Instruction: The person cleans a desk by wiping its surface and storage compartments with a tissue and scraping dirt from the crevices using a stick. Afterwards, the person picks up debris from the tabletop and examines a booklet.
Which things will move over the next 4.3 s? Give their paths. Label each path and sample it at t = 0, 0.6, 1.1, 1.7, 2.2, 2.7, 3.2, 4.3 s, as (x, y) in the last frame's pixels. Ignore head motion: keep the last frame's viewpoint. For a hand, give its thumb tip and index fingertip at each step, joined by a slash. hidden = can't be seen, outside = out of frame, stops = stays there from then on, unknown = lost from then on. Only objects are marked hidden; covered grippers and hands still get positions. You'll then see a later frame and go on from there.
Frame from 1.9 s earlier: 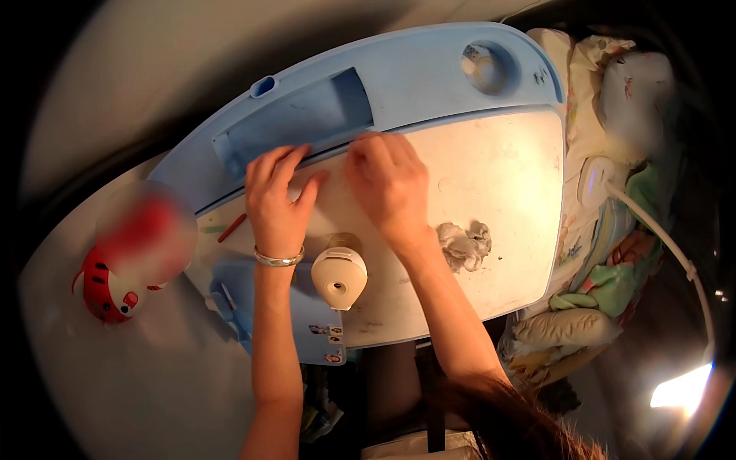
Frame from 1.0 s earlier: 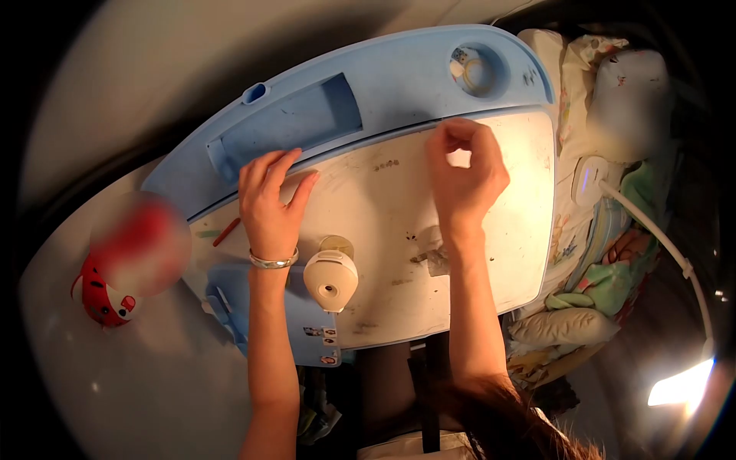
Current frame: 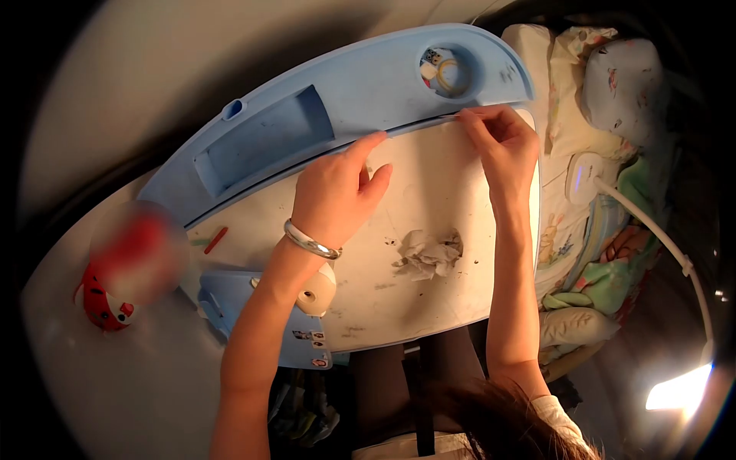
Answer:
thin wooden stick: (450, 116) (442, 116) (436, 118) (425, 121) (423, 123) (404, 127) (420, 122) (396, 130)
left hand: (383, 170)/(383, 139) (383, 164)/(387, 135) (383, 166)/(387, 135) (384, 166)/(388, 136) (385, 169)/(388, 137) (384, 170)/(388, 137) (376, 155)/(371, 138) (375, 189)/(370, 130)
right hand: (465, 113)/(467, 116) (455, 117)/(456, 110) (457, 119)/(455, 115) (445, 122)/(442, 118) (445, 127)/(443, 122) (426, 130)/(425, 126) (443, 128)/(442, 123) (419, 132)/(418, 129)

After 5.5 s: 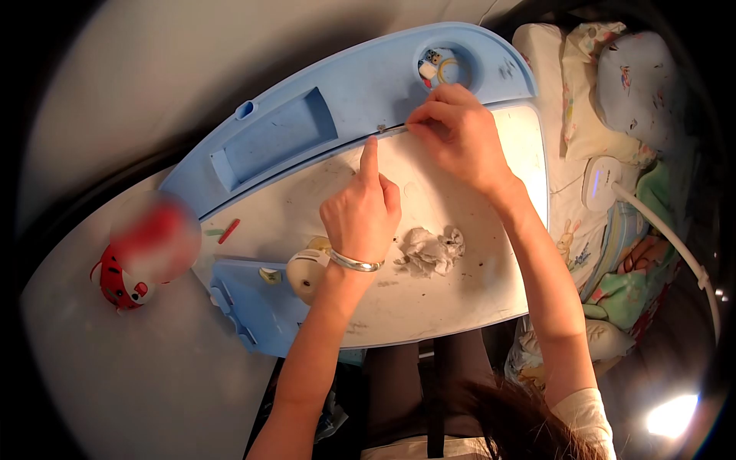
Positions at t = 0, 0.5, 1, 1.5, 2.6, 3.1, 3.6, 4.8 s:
thin wooden stick: (397, 127) (392, 126) (394, 124) (404, 116) hidden (376, 403) (374, 366) hidden
left hand: (375, 178)/(370, 140) (373, 149)/(368, 125) (375, 138)/(372, 114) (384, 128)/(380, 111) (354, 388)/(348, 389) (397, 398)/(397, 397) (354, 350)/(355, 349) (352, 346)/(350, 343)
right hand: (420, 127)/(418, 124) (414, 128)/(413, 126) (415, 124)/(414, 121) (427, 115)/(423, 109) (394, 345)/(399, 348) (377, 402)/(377, 399) (376, 367)/(377, 364) (364, 359)/(368, 353)

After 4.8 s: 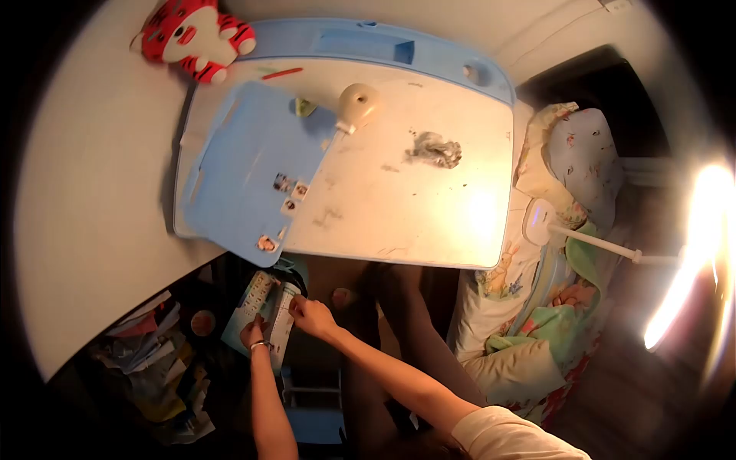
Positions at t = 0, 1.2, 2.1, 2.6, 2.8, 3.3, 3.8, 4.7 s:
crumpled dirty tissue: (436, 149) (436, 149) (436, 149) (436, 149) (436, 149) (436, 149) (436, 149) (471, 74)
yellow ring: hidden hidden hidden (472, 63) (458, 67) (420, 80) stops
small dark patterned square: (469, 67) (469, 67) (469, 67) (469, 67) (469, 67) (460, 91) (447, 123) (442, 128)
left hand: (262, 317)/(259, 316) (415, 172)/(418, 175) (429, 136)/(429, 139) (422, 127)/(423, 128) (420, 131)/(422, 133) (418, 136)/(421, 139) (418, 124)/(420, 125) (430, 128)/(430, 131)
right hand: (288, 310)/(293, 307) (467, 75)/(470, 71) (477, 82)/(474, 80) (472, 66)/(472, 65) (439, 81)/(437, 75) (469, 69)/(474, 68) (454, 123)/(457, 113) (481, 72)/(482, 72)

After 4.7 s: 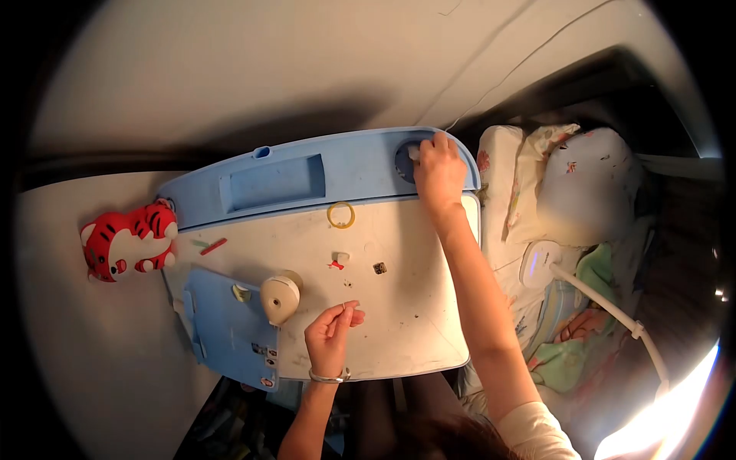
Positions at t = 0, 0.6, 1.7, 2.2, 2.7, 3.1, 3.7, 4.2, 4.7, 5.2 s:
thin wooden stick: (353, 305) (363, 311) (354, 327) (370, 301) (397, 285) (386, 296) (365, 325) (349, 329) (339, 331) (339, 338)
crumpled dirty tissue: (415, 153) (405, 165) (426, 173) (403, 268) (418, 277) (417, 222) (428, 143) (419, 155) (412, 167) (421, 169)
left hand: (349, 310)/(354, 303) (358, 315)/(363, 310) (351, 331)/(356, 326) (370, 302)/(384, 292) (398, 295)/(411, 293) (388, 299)/(400, 304) (368, 328)/(381, 331) (350, 330)/(359, 336) (344, 334)/(353, 340) (340, 339)/(352, 343)
right hand: (424, 156)/(425, 155) (411, 178)/(403, 168) (422, 142)/(411, 171) (430, 251)/(408, 246) (436, 289)/(427, 281) (435, 247)/(427, 236) (432, 176)/(428, 161) (419, 173)/(425, 173) (407, 171)/(405, 167) (426, 166)/(412, 160)

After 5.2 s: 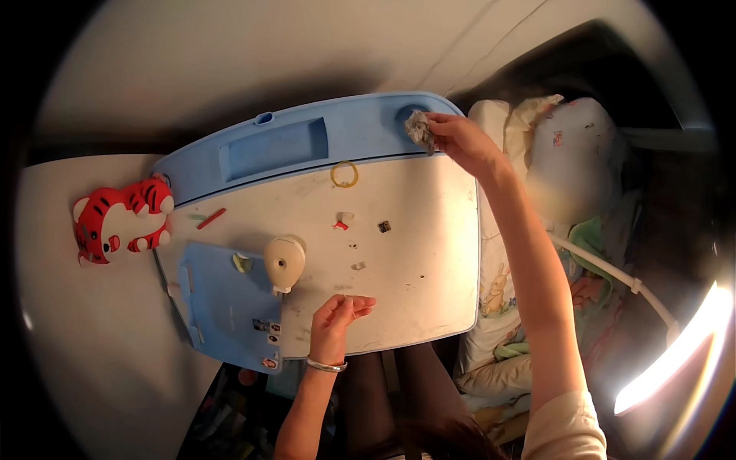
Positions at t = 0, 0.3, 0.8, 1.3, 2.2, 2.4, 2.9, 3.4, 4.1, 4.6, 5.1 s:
thin wooden stick: (348, 298) (352, 294) (358, 284) (363, 282) (357, 288) (358, 286) (357, 282) (361, 268) (360, 195) (372, 256) (367, 301)
crumpled dirty tissue: (420, 130) (428, 200) (406, 115) (400, 118) (434, 172) (423, 204) (388, 133) (387, 150) (410, 179) hidden hidden
left hand: (350, 298)/(362, 303) (354, 295)/(364, 300) (358, 285)/(366, 289) (365, 283)/(374, 287) (354, 288)/(363, 291) (354, 286)/(363, 289) (358, 282)/(367, 286) (361, 273)/(364, 267) (355, 198)/(351, 197) (365, 256)/(360, 255) (362, 303)/(358, 301)
right hand: (426, 123)/(412, 121) (442, 188)/(422, 179) (411, 119)/(414, 112) (400, 128)/(402, 122) (447, 152)/(433, 150) (437, 194)/(428, 180) (400, 133)/(387, 127) (406, 173)/(386, 153) (414, 186)/(404, 177) (368, 167)/(382, 169) (352, 162)/(355, 159)

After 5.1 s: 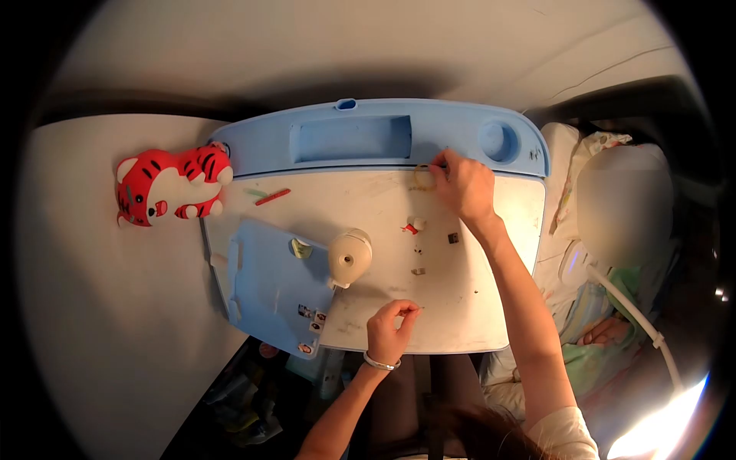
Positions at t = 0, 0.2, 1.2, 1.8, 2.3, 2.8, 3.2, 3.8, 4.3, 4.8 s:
thin wooden stick: (422, 308) (413, 308) (389, 322) (367, 326) (343, 325) (311, 320) (267, 349) (274, 359) (336, 349) (400, 325)
crumpled dirty tissue: hidden hidden hidden hidden hidden hidden (279, 201) (260, 196) (397, 203) (459, 199)
yellow ring: (425, 177) (396, 159) hidden (377, 135) stops
small white eraser: (419, 222) (419, 222) (377, 129) (369, 149) stops
red crayon: (273, 197) (273, 197) (273, 197) (264, 204) (274, 172) (345, 128) stops
left hand: (416, 309)/(413, 307) (408, 309)/(404, 307) (382, 322)/(380, 321) (361, 328)/(358, 326) (338, 327)/(335, 325) (307, 325)/(303, 323) (268, 349)/(267, 351) (275, 359)/(273, 359) (332, 352)/(328, 351) (397, 327)/(394, 326)
right hand: (433, 168)/(437, 166) (405, 145)/(409, 143) (382, 139)/(387, 130) (281, 198)/(283, 194) (294, 175)/(293, 172) (309, 205)/(315, 195) (255, 189)/(270, 183) (271, 196)/(264, 198) (404, 195)/(402, 182) (478, 216)/(467, 202)

